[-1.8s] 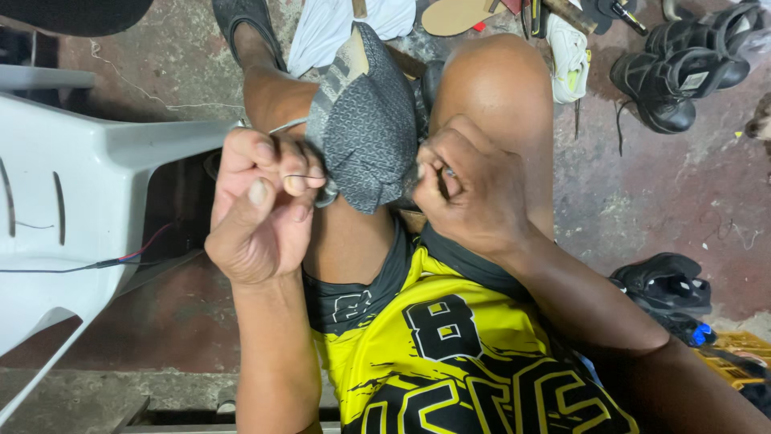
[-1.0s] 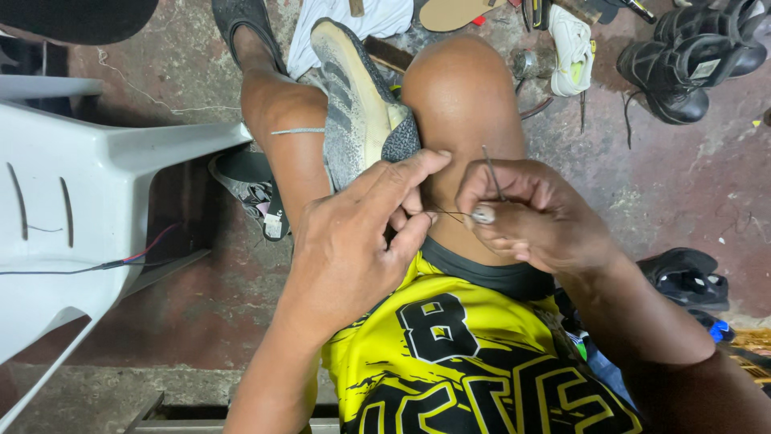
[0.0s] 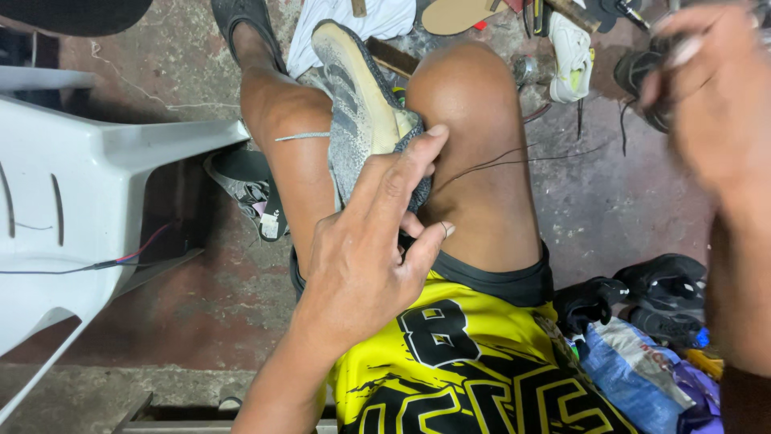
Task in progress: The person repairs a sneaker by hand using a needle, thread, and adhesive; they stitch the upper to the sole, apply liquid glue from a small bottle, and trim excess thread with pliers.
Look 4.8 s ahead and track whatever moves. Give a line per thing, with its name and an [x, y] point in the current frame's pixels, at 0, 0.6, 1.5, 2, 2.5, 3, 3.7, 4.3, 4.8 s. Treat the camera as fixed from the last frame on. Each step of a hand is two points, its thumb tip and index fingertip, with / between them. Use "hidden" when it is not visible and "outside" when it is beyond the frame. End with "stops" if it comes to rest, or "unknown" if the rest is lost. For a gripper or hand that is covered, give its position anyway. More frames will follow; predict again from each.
gray knit sneaker with cream sole: [371, 121] [382, 115] [417, 153] [399, 145] [398, 140] [388, 152] [376, 157] [368, 157] [377, 158]
stitching awl: [487, 194] [493, 205] [524, 223] [507, 216] [517, 192] [497, 211] [500, 212] [557, 189] [616, 164]
black thread: [506, 159] [457, 198] [547, 173] [332, 212] [332, 203] [300, 223] [294, 225] [484, 194] [480, 183]
left hand: [442, 231]/[432, 131] [362, 191]/[362, 150] [400, 221]/[386, 233] [265, 202]/[252, 246] [269, 206]/[272, 200] [400, 221]/[412, 201] [385, 222]/[394, 210] [377, 218]/[383, 201] [383, 219]/[393, 210]
right hand: [694, 42]/[675, 33] [472, 196]/[454, 155] [456, 263]/[500, 182] [444, 240]/[474, 185] [459, 226]/[490, 153] [436, 255]/[460, 170] [455, 251]/[456, 177] [543, 208]/[557, 116] [588, 180]/[567, 181]

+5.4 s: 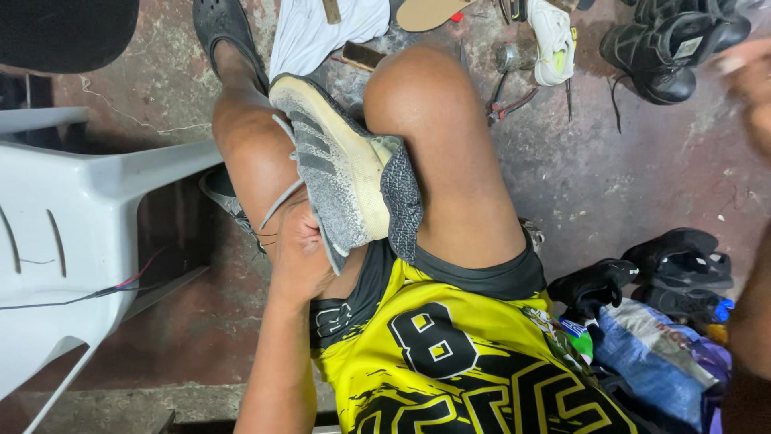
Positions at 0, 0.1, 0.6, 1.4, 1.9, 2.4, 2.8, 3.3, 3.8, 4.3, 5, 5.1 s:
gray knit sneaker with cream sole: [345, 166] [345, 167] [350, 172] [359, 166] [367, 162] [368, 173] [375, 170] [340, 158] [331, 121] [362, 162] [364, 182] [375, 186]
stitching awl: [530, 189] [522, 195] [479, 223] [489, 219] [518, 206] [475, 223] [481, 216] [596, 142] [607, 162] [614, 177] [505, 188] [506, 193]
black thread: hidden hidden hidden [433, 238] [268, 242] [165, 305] [197, 330] [442, 326] [514, 195] [553, 243] [635, 335] [631, 324]
left hand: [364, 223]/[366, 212] [364, 222]/[368, 212] [360, 226]/[364, 210] [360, 208]/[370, 208] [371, 218]/[379, 212] [402, 235]/[409, 222] [376, 229]/[390, 225] [380, 213]/[391, 188] [423, 219]/[398, 200] [376, 198]/[386, 179] [366, 214]/[381, 194] [374, 216]/[388, 196]
right hand: [669, 132]/[656, 129] [635, 134]/[625, 127] [438, 220]/[432, 191] [469, 237]/[462, 236] [516, 185]/[509, 216] [433, 216]/[452, 228] [440, 211]/[455, 222] [613, 99]/[596, 126] [526, 175]/[513, 157] [631, 144]/[615, 140] [476, 167]/[480, 170] [483, 165]/[488, 165]

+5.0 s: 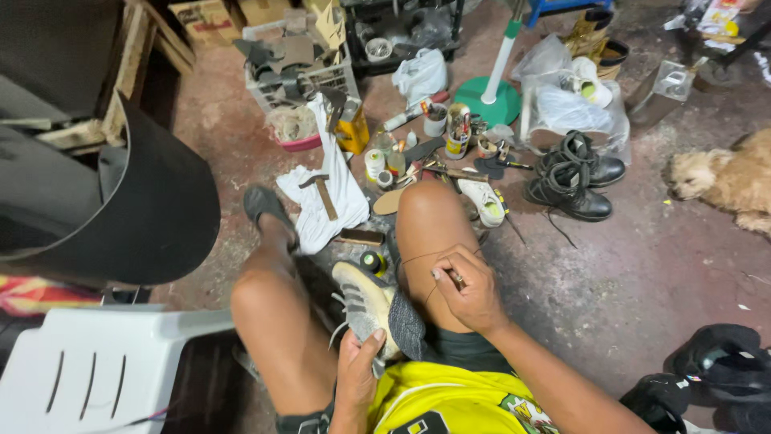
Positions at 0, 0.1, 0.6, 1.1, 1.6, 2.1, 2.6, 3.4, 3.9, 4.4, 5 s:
gray knit sneaker with cream sole: [373, 309] [383, 312] [388, 307] [366, 292] [317, 289] [349, 329] [305, 356] [293, 341] [312, 329] [334, 342] [345, 337]
stitching awl: [457, 277] [461, 281] [517, 314] [495, 245] [466, 268] [438, 346] [442, 350] [445, 322] [443, 331] [422, 352] [413, 347]
black thread: [419, 259] [430, 260] [474, 290] [459, 250] [451, 246] [412, 260] stops
left hand: [379, 333]/[388, 316] [387, 334]/[395, 318] [399, 334]/[407, 319] [386, 310]/[391, 301] [376, 327]/[370, 318] [363, 360]/[375, 337] [354, 375]/[347, 382] [378, 359]/[360, 360] [384, 355]/[364, 385] [366, 370]/[364, 352] [371, 367]/[369, 344]
right hand: [433, 269]/[436, 270] [439, 267]/[442, 267] [490, 292]/[490, 300] [469, 231]/[464, 229] [442, 258]/[442, 259] [434, 323]/[430, 341] [433, 338]/[418, 323] [442, 320]/[426, 309] [433, 332]/[417, 321] [414, 352]/[393, 344] [417, 346]/[393, 337]

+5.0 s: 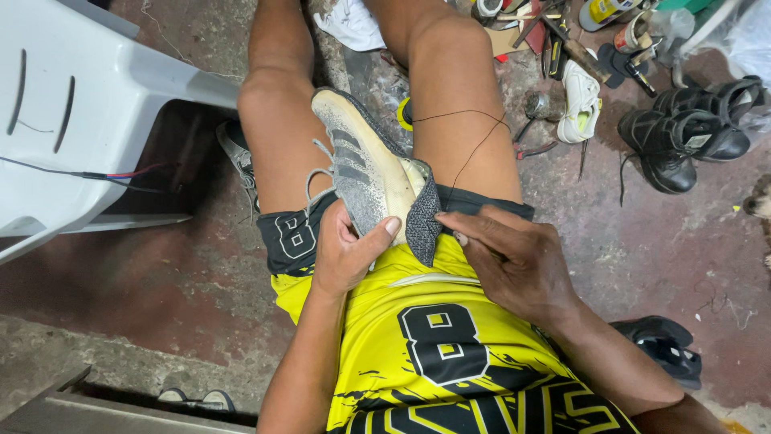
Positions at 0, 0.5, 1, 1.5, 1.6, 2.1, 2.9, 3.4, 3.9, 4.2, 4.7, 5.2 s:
gray knit sneaker with cream sole: [373, 175] [375, 159] [365, 150] [345, 163] [345, 166] [354, 169] [386, 191] [374, 189] [377, 185] [374, 180] [377, 182] [375, 188]
left hand: [392, 225]/[397, 197] [412, 221]/[406, 209] [434, 226]/[422, 218] [433, 231]/[426, 218] [434, 233]/[430, 217] [425, 236]/[424, 225] [408, 232]/[410, 216] [435, 256]/[408, 257] [429, 262]/[409, 248] [426, 258]/[413, 244] [420, 255]/[413, 244] [420, 257]/[407, 245]
right hand: [467, 234]/[447, 210] [481, 231]/[462, 205] [485, 238]/[469, 217] [490, 244]/[474, 227] [489, 246]/[474, 230] [484, 246]/[468, 225] [474, 231]/[455, 213] [480, 242]/[461, 226] [487, 252]/[462, 234] [483, 257]/[464, 240] [459, 247]/[453, 239] [465, 262]/[448, 249]

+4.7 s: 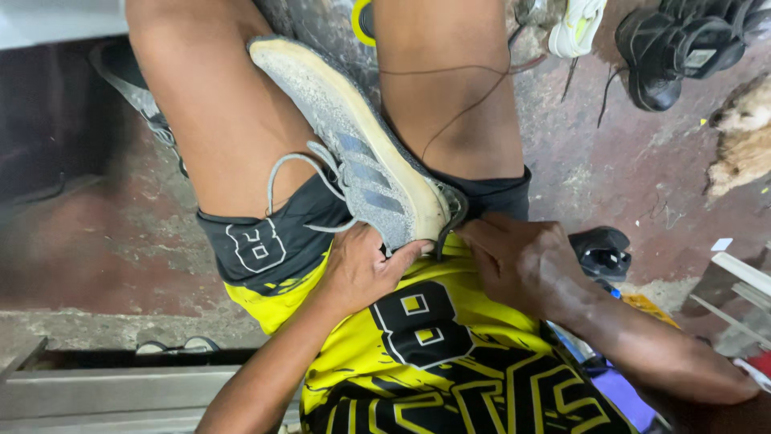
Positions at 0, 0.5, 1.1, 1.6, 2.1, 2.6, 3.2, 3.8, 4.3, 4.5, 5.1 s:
gray knit sneaker with cream sole: [361, 151] [360, 158] [373, 149] [361, 149] [397, 149] [394, 168] [390, 162] [397, 175] [384, 176] [386, 180] [382, 170]
stitching awl: hidden hidden hidden hidden [510, 239] [511, 245] [509, 236] [505, 240] [473, 238] [477, 248] [472, 253]
black thread: [479, 72] [479, 72] [479, 72] [479, 72] [479, 72] [488, 89] [488, 84] [492, 84] [490, 72] [490, 80] [485, 67]
left hand: [424, 250]/[412, 230] [424, 255]/[404, 229] [424, 250]/[402, 223] [426, 246]/[394, 215] [257, 255]/[251, 244] [403, 251]/[397, 247] [422, 244]/[416, 221] [383, 216]/[392, 216] [400, 233]/[412, 236] [401, 242]/[414, 242] [398, 237]/[389, 235]
right hand: [472, 246]/[465, 236] [478, 262]/[459, 246] [459, 253]/[455, 246] [451, 251]/[459, 247] [495, 239]/[496, 243] [479, 238]/[479, 235] [487, 237]/[488, 231] [483, 238]/[480, 233] [480, 243]/[483, 235] [465, 244]/[466, 235] [484, 241]/[479, 236]

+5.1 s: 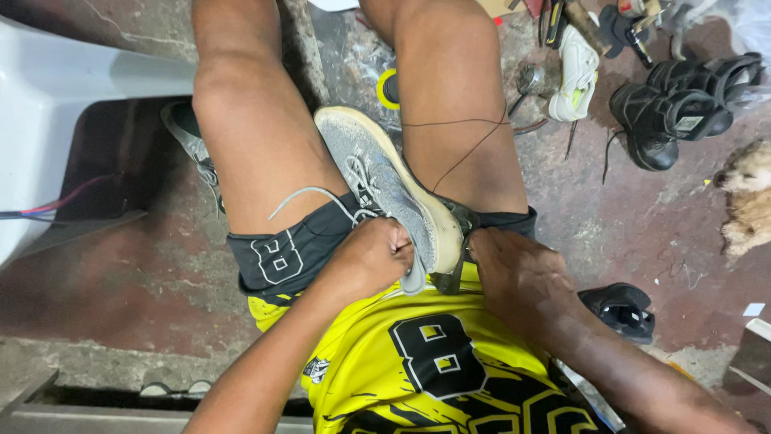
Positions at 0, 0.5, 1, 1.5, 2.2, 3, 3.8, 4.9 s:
gray knit sneaker with cream sole: [392, 195] [394, 206] [390, 205] [396, 203] [397, 208] [400, 206] [391, 199] [387, 215]
stitching awl: [469, 265] [466, 271] [469, 266] [467, 269] [488, 269] [467, 269] [479, 242] hidden
black thread: [479, 123] [465, 135] [454, 133] [471, 129] [465, 136] [455, 129] [462, 139] [456, 151]
left hand: [403, 257]/[395, 256] [399, 266]/[396, 265] [411, 262]/[400, 265] [404, 261]/[398, 261] [405, 263]/[406, 266] [393, 281]/[394, 256] [425, 296]/[414, 295] [383, 302]/[401, 277]
right hand: [479, 254]/[475, 249] [458, 266]/[473, 266] [449, 264]/[477, 267] [477, 275]/[469, 266] [470, 278]/[502, 276] [469, 272]/[489, 279] [455, 244]/[447, 232] [455, 226]/[430, 190]

